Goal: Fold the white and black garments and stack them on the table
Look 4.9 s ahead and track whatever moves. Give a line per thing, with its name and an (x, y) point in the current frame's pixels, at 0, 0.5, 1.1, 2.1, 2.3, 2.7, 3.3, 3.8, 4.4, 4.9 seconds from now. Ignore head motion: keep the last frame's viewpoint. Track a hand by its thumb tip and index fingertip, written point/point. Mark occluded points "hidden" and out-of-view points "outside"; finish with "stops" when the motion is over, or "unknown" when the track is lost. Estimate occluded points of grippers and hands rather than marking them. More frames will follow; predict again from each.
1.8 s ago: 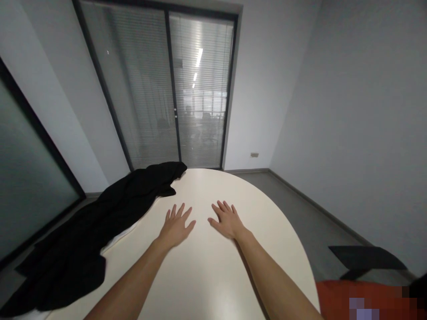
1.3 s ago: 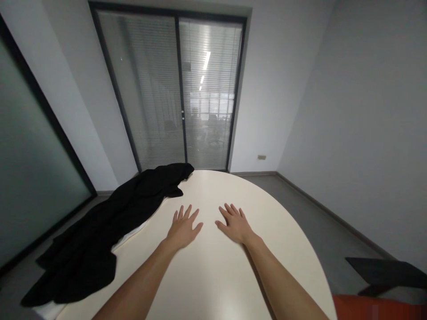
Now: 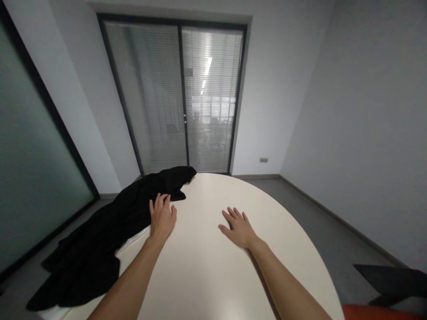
black T-shirt with pink lettering: (115, 227) (136, 224) (159, 230) (179, 238) (183, 239) (183, 244) (196, 236) (194, 249) (196, 241) (192, 240)
left hand: (171, 205)/(171, 196) (194, 220)/(197, 201) (203, 231)/(216, 216) (182, 208)/(182, 197) (188, 211)/(186, 194) (206, 226)/(208, 215) (184, 207)/(181, 200) (201, 220)/(201, 199) (192, 215)/(189, 200) (175, 202)/(168, 191)

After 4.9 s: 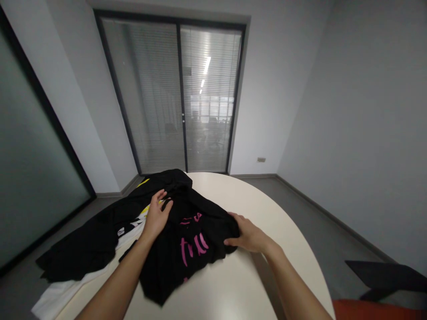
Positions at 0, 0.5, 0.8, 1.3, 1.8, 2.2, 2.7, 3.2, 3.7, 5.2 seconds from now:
black T-shirt with pink lettering: (189, 238) (196, 237) (196, 235) (199, 231) (196, 218) (198, 222) (200, 216) (203, 214) (204, 218) (205, 207)
left hand: (172, 201)/(165, 191) (181, 221)/(175, 205) (172, 208)/(173, 201) (192, 232)/(190, 216) (176, 210)/(177, 206) (184, 228)/(186, 212) (172, 209)/(173, 208) (181, 227)/(185, 217) (173, 208)/(173, 201) (183, 232)/(184, 216)
right hand: (228, 240)/(228, 214) (248, 208)/(253, 198) (231, 219)/(241, 209) (235, 212)/(246, 191) (243, 203)/(254, 191) (231, 224)/(230, 213) (245, 206)/(244, 201) (224, 223)/(221, 221) (244, 206)/(243, 201) (262, 199)/(265, 190)

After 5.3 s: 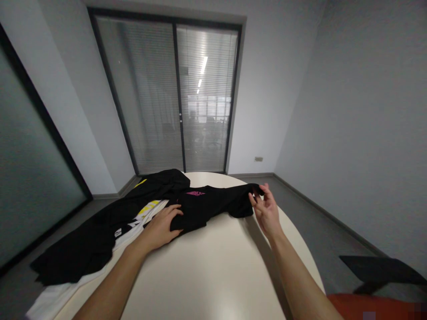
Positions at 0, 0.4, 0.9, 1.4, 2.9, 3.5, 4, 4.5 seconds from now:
left hand: (179, 229)/(183, 217) (173, 219)/(179, 216) (172, 227)/(179, 217) (170, 211)/(174, 206) (168, 241)/(180, 238) (173, 217)/(175, 218) (168, 204)/(169, 204) (157, 199)/(159, 197)
right hand: (253, 201)/(261, 187) (250, 201)/(251, 197) (262, 198)/(261, 199) (260, 202)/(258, 199) (263, 206)/(261, 202) (239, 220)/(232, 206) (233, 213)/(233, 208) (228, 219)/(229, 214)

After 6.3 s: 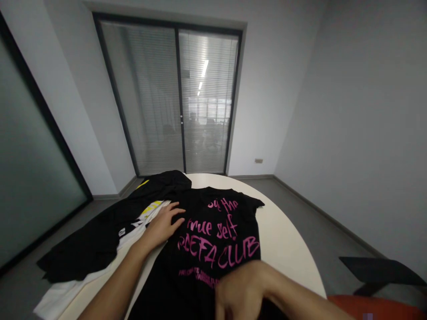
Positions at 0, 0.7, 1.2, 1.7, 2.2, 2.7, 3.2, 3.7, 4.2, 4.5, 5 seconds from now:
black T-shirt with pink lettering: (207, 247) (213, 246) (212, 243) (206, 235) (207, 236) stops
left hand: (184, 220)/(185, 211) (177, 214)/(170, 208) (168, 194)/(168, 198) (169, 186)/(164, 173) (191, 217)/(185, 207) (188, 219)/(183, 209) (187, 219)/(183, 210) (186, 217)/(182, 210) (185, 215)/(182, 209) stops
right hand: outside (247, 200)/(252, 200) (248, 188)/(250, 190) (236, 187)/(236, 174) unknown

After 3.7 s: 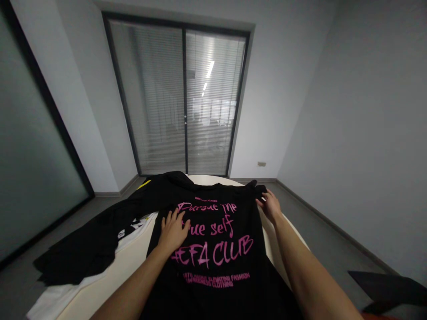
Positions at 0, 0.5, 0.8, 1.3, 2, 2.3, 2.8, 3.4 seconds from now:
left hand: (188, 221)/(184, 213) (186, 219)/(183, 212) (186, 220)/(183, 212) (184, 217)/(182, 211) (169, 216)/(169, 211) (165, 219)/(166, 212) (157, 214)/(158, 212) (167, 214)/(166, 207)
right hand: (259, 195)/(260, 189) (246, 199)/(247, 206) (243, 207)/(246, 201) (265, 206)/(261, 201) (262, 205)/(262, 203) (264, 213)/(260, 211) (265, 217)/(265, 222) outside

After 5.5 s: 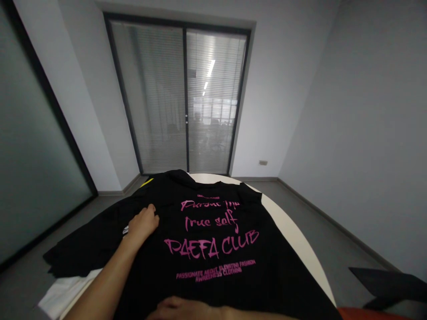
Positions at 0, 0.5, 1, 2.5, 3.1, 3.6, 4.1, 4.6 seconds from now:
left hand: (156, 215)/(155, 212) (161, 193)/(134, 187) (141, 173)/(130, 168) (199, 213)/(192, 203) (242, 282)/(243, 269) outside unknown

